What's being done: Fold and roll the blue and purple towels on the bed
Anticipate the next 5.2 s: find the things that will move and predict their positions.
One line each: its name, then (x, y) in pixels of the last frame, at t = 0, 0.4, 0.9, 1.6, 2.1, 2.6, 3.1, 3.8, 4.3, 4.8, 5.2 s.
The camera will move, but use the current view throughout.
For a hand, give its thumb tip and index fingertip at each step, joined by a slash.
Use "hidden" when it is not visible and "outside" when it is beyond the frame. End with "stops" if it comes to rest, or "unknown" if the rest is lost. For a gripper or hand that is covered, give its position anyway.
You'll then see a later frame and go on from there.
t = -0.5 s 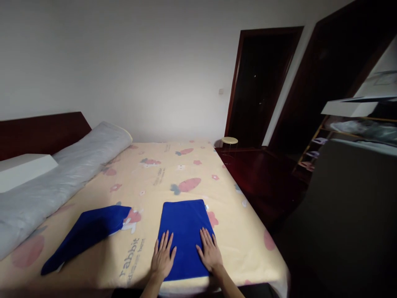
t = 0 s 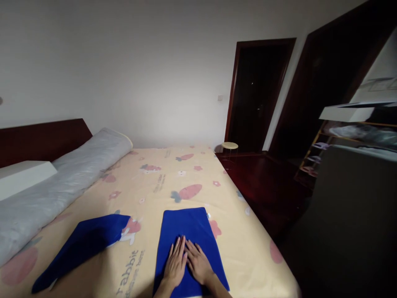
left hand: (184, 255)/(185, 240) (178, 250)/(176, 236) (185, 241)/(188, 229) (178, 235)/(178, 224) (179, 222)/(180, 213) (171, 219)/(167, 211) (177, 221)/(176, 212) (180, 225)/(176, 215) (164, 252)/(163, 239) (185, 266)/(186, 251) (175, 282)/(175, 261)
right hand: (186, 259)/(182, 245) (196, 245)/(196, 232) (185, 251)/(181, 237) (192, 229)/(194, 219) (189, 223)/(188, 214) (198, 216)/(201, 208) (190, 220)/(192, 211) (190, 227)/(192, 215) (205, 247)/(205, 233) (187, 268)/(185, 251) (207, 283)/(203, 263)

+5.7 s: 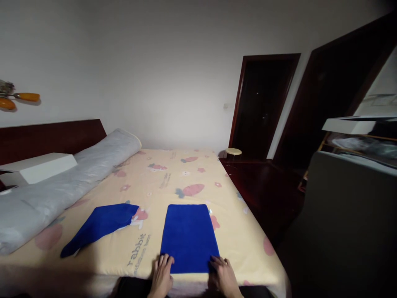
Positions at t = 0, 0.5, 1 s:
left hand: (166, 277)/(173, 262) (158, 270)/(164, 266) (163, 254)/(162, 257)
right hand: (217, 277)/(209, 262) (222, 269)/(217, 265) (219, 255)/(218, 259)

